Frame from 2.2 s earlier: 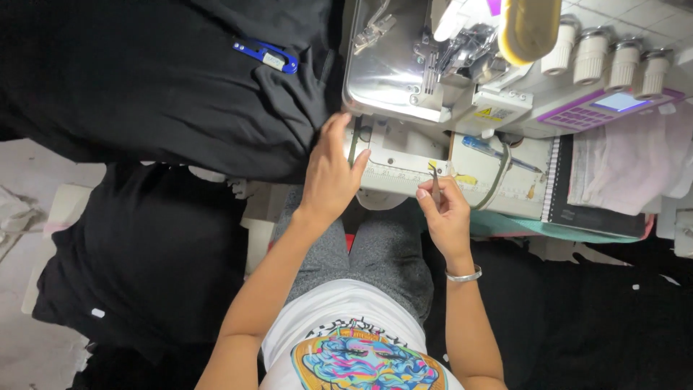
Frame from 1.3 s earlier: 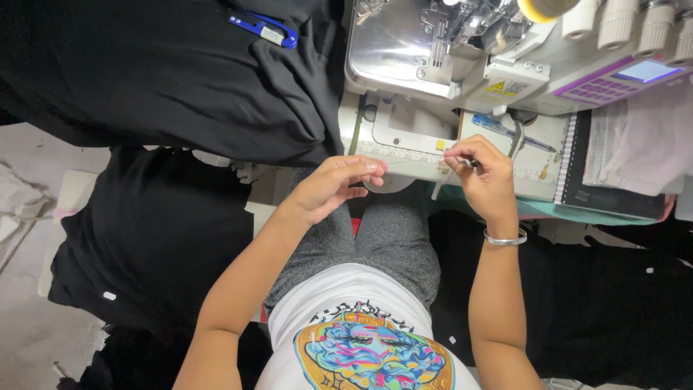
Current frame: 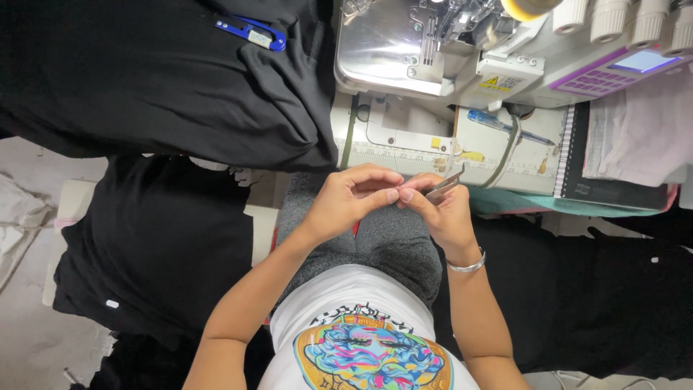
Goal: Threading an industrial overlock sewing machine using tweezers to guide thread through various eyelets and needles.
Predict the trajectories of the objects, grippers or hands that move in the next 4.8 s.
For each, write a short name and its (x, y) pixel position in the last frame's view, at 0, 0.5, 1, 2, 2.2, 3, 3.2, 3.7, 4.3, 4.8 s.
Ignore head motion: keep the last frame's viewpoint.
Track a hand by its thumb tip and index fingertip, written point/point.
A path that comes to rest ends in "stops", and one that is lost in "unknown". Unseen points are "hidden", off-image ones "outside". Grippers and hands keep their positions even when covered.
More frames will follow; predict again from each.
metal tweezers: (444, 185) (421, 174) (412, 185) (440, 147) (453, 85) (451, 69) (452, 67) (456, 69) (455, 66) (454, 62)
left hand: (399, 196)/(400, 179) (379, 159)/(382, 163) (380, 163)/(380, 170) (383, 68)/(368, 65) (427, 2)/outside (418, 11)/outside (416, 5)/outside (414, 15)/outside (413, 14)/outside (420, 14)/outside
right hand: (399, 190)/(399, 191) (417, 180)/(413, 161) (407, 187)/(409, 179) (435, 154)/(439, 151) (456, 103)/(459, 98) (454, 86)/(454, 78) (455, 84)/(454, 78) (458, 84)/(457, 82) (458, 82)/(456, 80) (457, 80)/(455, 75)

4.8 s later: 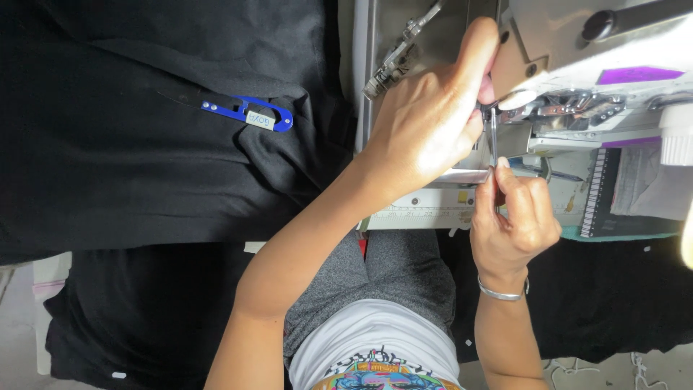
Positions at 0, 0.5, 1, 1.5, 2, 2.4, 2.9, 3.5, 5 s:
metal tweezers: (494, 147) (507, 154) (466, 227) (411, 225) (473, 257) (456, 241) (434, 266) (428, 263) (498, 148)
left hand: (460, 108)/(486, 64) (461, 108)/(469, 72) (383, 228)/(382, 242) (360, 263)/(356, 254) (425, 261)/(422, 240) (406, 252)/(405, 244) (402, 252)/(405, 250) (395, 246)/(398, 231) (446, 111)/(492, 64)
right hand: (497, 166)/(497, 166) (498, 156)/(512, 141) (454, 235)/(471, 214) (399, 220)/(396, 223) (438, 252)/(439, 250) (449, 248)/(447, 228) (437, 269)/(441, 266) (435, 271)/(439, 272) (498, 167)/(500, 173)

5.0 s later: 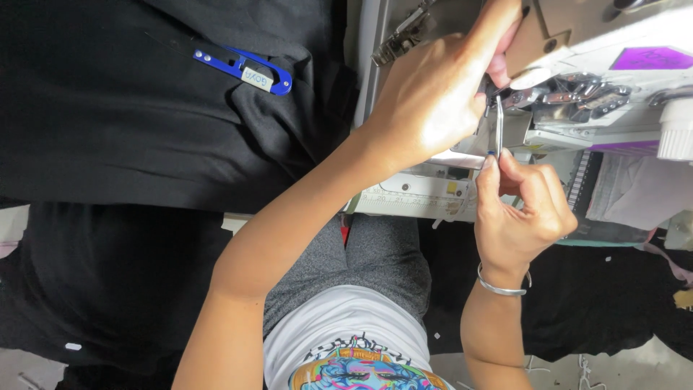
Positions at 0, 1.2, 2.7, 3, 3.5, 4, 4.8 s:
metal tweezers: (499, 135) (497, 134) (497, 135) (501, 155) (517, 135) (453, 223) (468, 198)
left hand: (454, 91)/(510, 41) (455, 92)/(516, 22) (458, 88)/(516, 22) (468, 90)/(498, 46) (474, 58)/outside (483, 65)/outside (481, 77)/(471, 33)
right hand: (497, 154)/(499, 160) (495, 154)/(497, 164) (497, 155)/(495, 162) (492, 165)/(514, 156) (490, 122)/(478, 127) (415, 206)/(427, 180) (432, 208)/(436, 204)

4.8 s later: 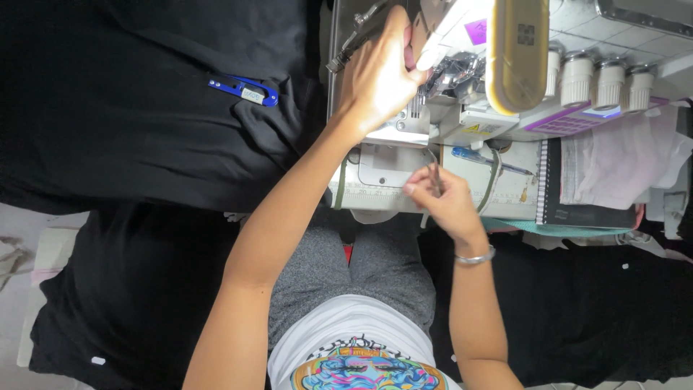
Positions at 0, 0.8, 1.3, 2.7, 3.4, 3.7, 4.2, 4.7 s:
metal tweezers: (435, 175) (415, 163) (465, 160) (481, 159) (466, 149) (447, 117) (447, 110) (441, 123)
metal presser foot arm: (344, 51) (344, 51) (344, 51) (344, 51) (344, 51) (356, 41) (336, 27) (324, 8)
left hand: (422, 74)/(404, 41) (423, 72)/(408, 40) (425, 73)/(408, 41) (177, 85)/(176, 107) (370, 86)/(365, 93) (364, 92)/(362, 94) (353, 90)/(333, 45) (333, 58)/(333, 53)
right hand: (407, 188)/(410, 185) (395, 161)/(407, 162) (453, 164)/(462, 169) (475, 174)/(485, 157) (449, 138)/(451, 122) (443, 132)/(450, 133) (448, 126)/(449, 131) (438, 138)/(443, 141)

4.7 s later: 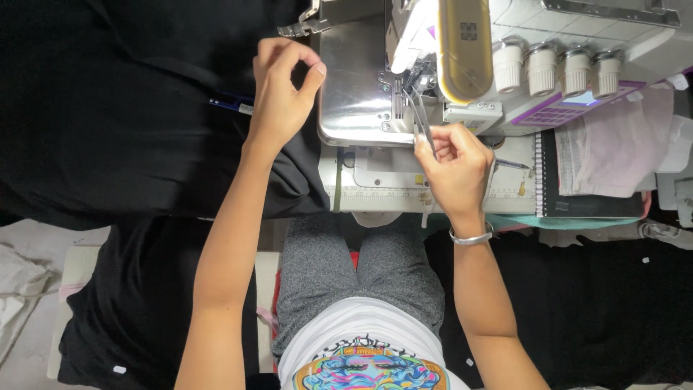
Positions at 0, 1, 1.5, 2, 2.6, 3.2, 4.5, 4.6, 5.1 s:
metal tweezers: (422, 122) (447, 169) (423, 114) (422, 110) (421, 112) (423, 114) (443, 162) (465, 176) (555, 214)
left hand: (316, 70)/(316, 65) (276, 81)/(286, 84) (289, 84)/(292, 91) (293, 89)/(300, 90) (304, 95)/(309, 97) (303, 96)/(308, 98) (282, 78)/(285, 82) (284, 80)/(286, 81) (282, 84)/(285, 85)
right hand: (422, 137)/(426, 139) (442, 178)/(446, 172) (425, 125)/(428, 123) (427, 120)/(424, 122) (426, 125)/(424, 129) (426, 122)/(429, 126) (444, 168)/(442, 156) (466, 187)/(463, 168) (572, 211)/(578, 209)

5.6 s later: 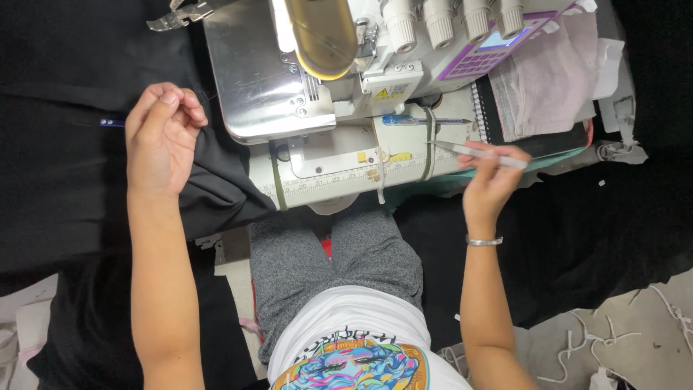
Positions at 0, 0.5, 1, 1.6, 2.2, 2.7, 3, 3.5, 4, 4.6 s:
metal tweezers: (479, 154) (415, 134) (424, 125) (431, 127) stops
blue thread snips: (114, 122) (114, 122) (114, 122) (21, 127) (469, 140) (481, 131) (482, 130) (469, 128) (476, 133) (478, 133)
left hand: (175, 94)/(180, 98) (173, 95)/(176, 96) (61, 91)/(58, 91) (7, 143)/outside (277, 101)/(267, 86) (266, 49)/(249, 45) (266, 45)/(236, 51) (238, 35)/(224, 40) (228, 33)/(209, 30) (222, 37)/(214, 32)
right hand: (486, 153)/(489, 152) (421, 136)/(423, 128) (423, 142)/(423, 125) (426, 150)/(426, 147) (449, 137)/(460, 127) (470, 124)/(479, 117) (468, 124)/(476, 119) (463, 124)/(465, 126) (467, 127)/(471, 127) (469, 128)/(477, 125)

